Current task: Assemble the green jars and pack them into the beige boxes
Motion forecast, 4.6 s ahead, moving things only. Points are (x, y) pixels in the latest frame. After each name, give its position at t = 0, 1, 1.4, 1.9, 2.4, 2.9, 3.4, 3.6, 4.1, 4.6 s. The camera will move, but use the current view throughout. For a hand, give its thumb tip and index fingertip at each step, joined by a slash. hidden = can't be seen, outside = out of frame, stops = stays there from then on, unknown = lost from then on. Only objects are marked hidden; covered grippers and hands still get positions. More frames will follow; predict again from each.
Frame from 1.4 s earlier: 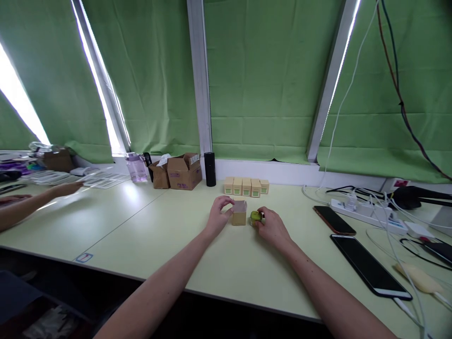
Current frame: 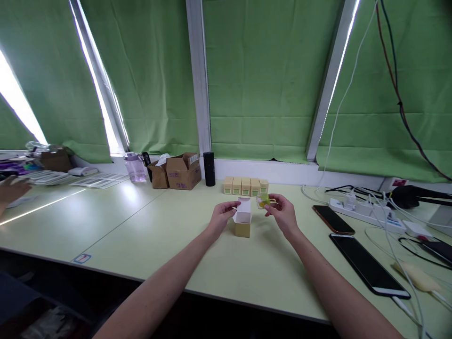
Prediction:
small jar with green lid: (263, 202) (254, 207) (250, 213) (248, 216) (246, 219) (245, 221) stops
right hand: (264, 205)/(267, 198) (257, 213)/(254, 202) (255, 219)/(252, 210) (253, 223)/(251, 214) (252, 217)/(249, 218) (250, 217)/(247, 220) (251, 215)/(246, 218) (259, 210)/(253, 212) (261, 209)/(258, 207) (259, 210)/(258, 207)

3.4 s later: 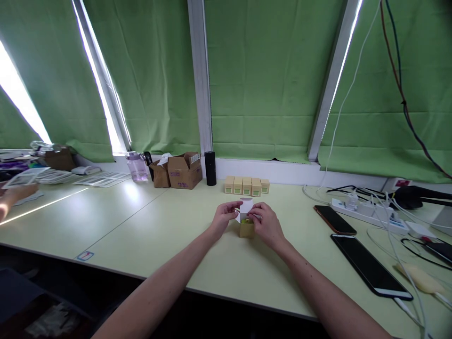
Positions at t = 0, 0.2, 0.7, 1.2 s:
right hand: (252, 215)/(248, 217) (260, 209)/(254, 211) (262, 209)/(259, 207) (260, 210)/(259, 206)

